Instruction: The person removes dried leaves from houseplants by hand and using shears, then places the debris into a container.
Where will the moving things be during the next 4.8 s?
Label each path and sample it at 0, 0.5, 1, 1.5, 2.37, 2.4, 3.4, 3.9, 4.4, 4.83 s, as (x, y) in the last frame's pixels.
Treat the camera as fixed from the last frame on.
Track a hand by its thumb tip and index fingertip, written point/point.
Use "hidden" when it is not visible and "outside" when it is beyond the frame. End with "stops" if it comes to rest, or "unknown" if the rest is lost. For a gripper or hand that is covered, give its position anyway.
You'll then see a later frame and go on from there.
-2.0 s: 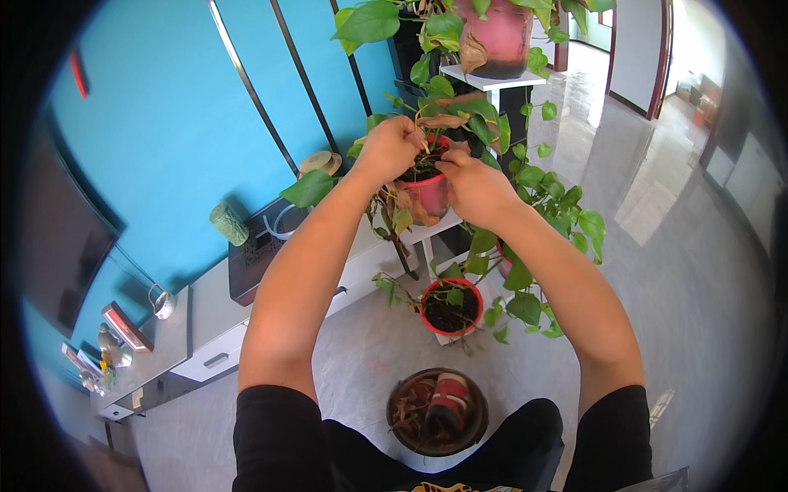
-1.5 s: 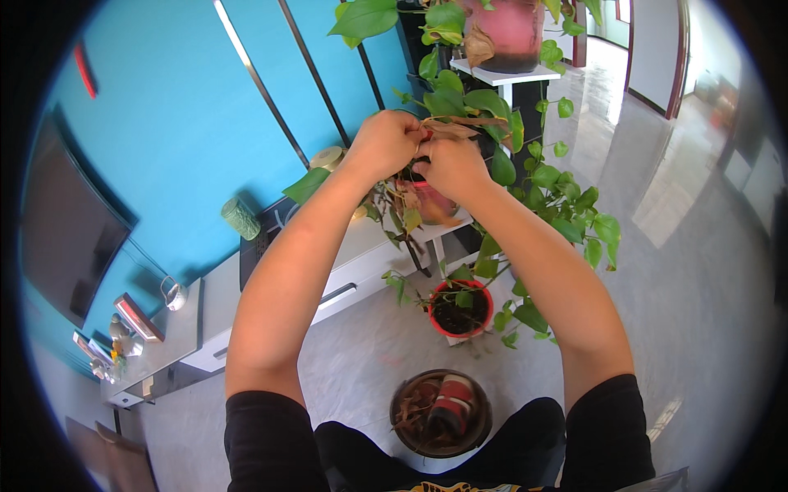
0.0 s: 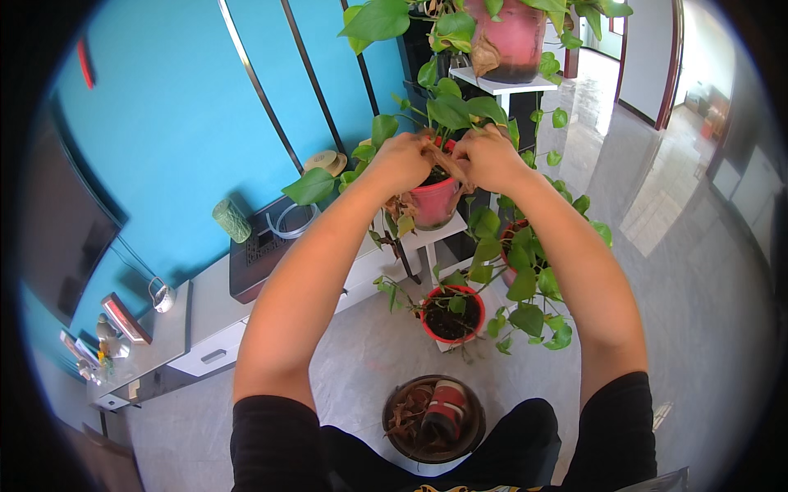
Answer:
bunch of dried brown leaves: (446, 162) (445, 171) (437, 162) (402, 123) (393, 161) (390, 161) (333, 129) (334, 125) (346, 145) (422, 146)
left hand: (428, 155)/(432, 151) (430, 161)/(436, 158) (424, 147)/(426, 147) (384, 120)/(388, 123) (381, 142)/(380, 147) (376, 140)/(375, 146) (322, 133)/(329, 146) (330, 126)/(334, 133) (336, 148)/(346, 151) (413, 151)/(420, 148)
right hand: (461, 164)/(462, 159) (452, 166)/(452, 163) (446, 162)/(455, 160) (451, 159)/(448, 153) (405, 135)/(405, 129) (407, 134)/(406, 127) (407, 155)/(409, 154) (400, 154)/(401, 149) (437, 126)/(442, 125) (439, 132)/(441, 129)

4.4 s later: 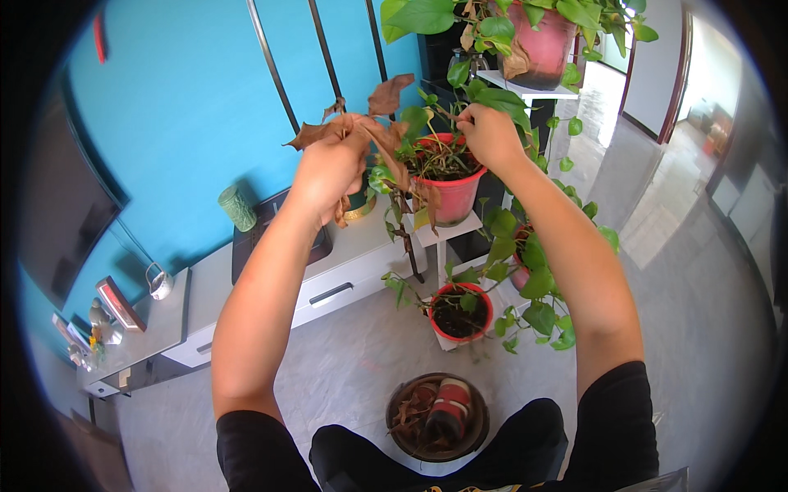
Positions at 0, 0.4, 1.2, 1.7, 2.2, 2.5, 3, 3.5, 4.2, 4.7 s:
bunch of dried brown leaves: (372, 133) (444, 142) (435, 151) (443, 145) (447, 152) (418, 177) (411, 429) (420, 404) (410, 415) (410, 415)
short dried brown stalk: hidden hidden hidden (470, 126) (511, 91) (536, 142) (432, 397) (419, 352) (432, 354) (442, 356)
left hand: (364, 135)/(374, 139) (433, 146)/(440, 144) (418, 141)/(419, 145) (434, 140)/(444, 145) (431, 152)/(431, 159) (430, 161)/(444, 161) (434, 417)/(433, 421) (416, 412)/(411, 405) (409, 380)/(403, 378) (430, 379)/(428, 382)
right hand: (457, 124)/(462, 123) (459, 130)/(461, 127) (481, 141)/(480, 142) (473, 131)/(472, 134) (508, 108)/(503, 110) (529, 161)/(523, 160) (443, 402)/(440, 393) (451, 400)/(449, 392) (462, 399)/(460, 392) (497, 385)/(494, 378)

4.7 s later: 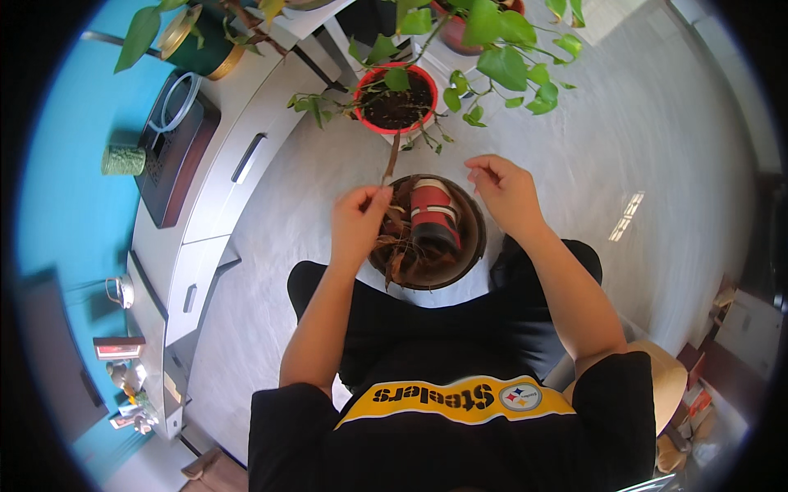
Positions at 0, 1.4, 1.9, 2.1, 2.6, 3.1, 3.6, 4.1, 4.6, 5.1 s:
left hand: (391, 193)/(391, 196) (213, 0)/(205, 13) (183, 23)/outside (182, 15)/outside (181, 9)/outside outside (188, 23)/(172, 6) outside outside outside
right hand: (477, 172)/(470, 165) outside (188, 5)/outside (189, 2)/outside outside outside (439, 259)/(442, 243) outside outside outside

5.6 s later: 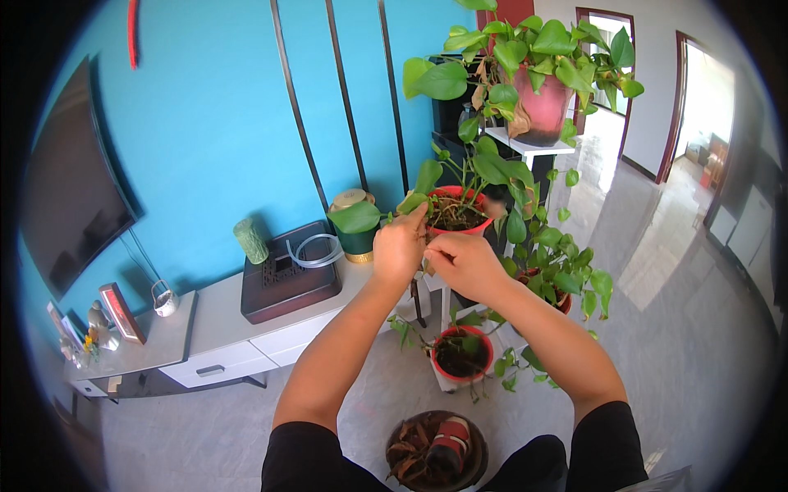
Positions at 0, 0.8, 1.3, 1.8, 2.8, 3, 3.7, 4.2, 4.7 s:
crumpled dried brown leaf: (495, 209) (493, 217) (471, 188) (428, 407) hidden hidden hidden hidden hidden
left hand: (419, 221)/(420, 204) (468, 208)/(467, 206) (457, 182)/(457, 184) (414, 413)/(411, 414) (496, 241)/(507, 219) (491, 192)/(497, 164) (489, 187)/(492, 186) (487, 192)/(494, 183) (502, 203)/(525, 184)
right hand: (433, 255)/(438, 257) (504, 202)/(505, 202) (472, 207)/(474, 211) (450, 432)/(448, 430) (529, 210)/(531, 201) (533, 195)/(534, 175) (503, 189)/(504, 185) (538, 220)/(537, 219) (522, 196)/(518, 205)

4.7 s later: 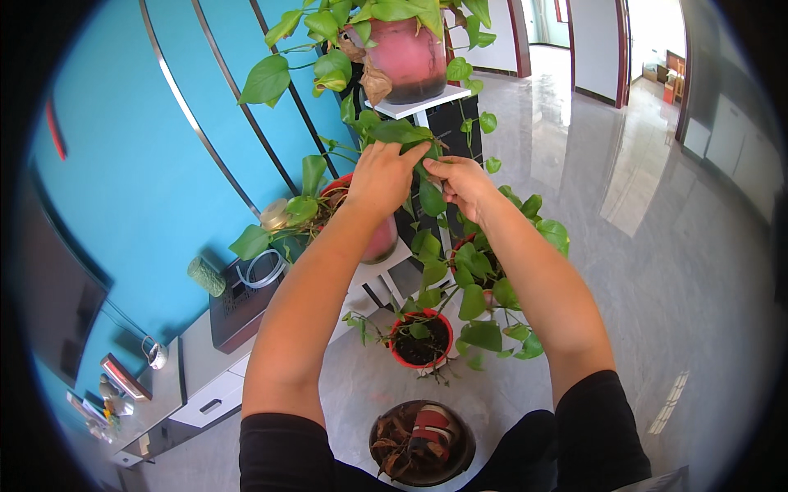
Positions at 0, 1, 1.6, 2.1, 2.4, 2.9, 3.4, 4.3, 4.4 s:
left hand: (404, 175)/(425, 147) (398, 190)/(414, 164) (403, 157)/(409, 132) (408, 151)/(415, 131) (403, 156)/(414, 134) (380, 204)/(383, 173) (337, 327)/(345, 305) (354, 217)/(365, 201) (350, 207)/(361, 192)
right hand: (425, 161)/(427, 171) (457, 172)/(450, 180) (426, 144)/(434, 174) (418, 135)/(419, 159) (408, 155)/(416, 174) (432, 429)/(440, 427) (414, 474)/(414, 468) (416, 201)/(416, 177) (413, 198)/(413, 172)

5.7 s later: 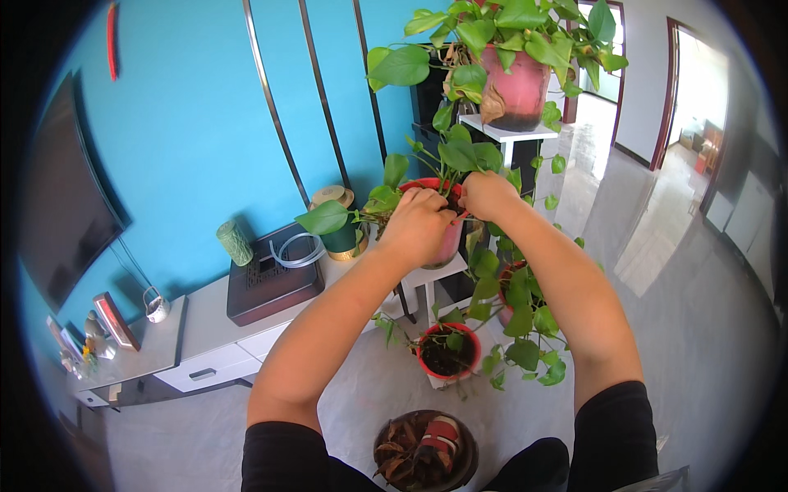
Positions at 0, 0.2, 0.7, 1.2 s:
thin dried twig: hidden (462, 212) (476, 201) (450, 403)
left hand: (438, 226)/(452, 215) (441, 227)/(452, 215) (440, 239)/(448, 221) (376, 346)/(388, 337)
right hand: (464, 202)/(469, 200) (468, 199)/(469, 198) (510, 193)/(513, 192) (458, 428)/(454, 423)

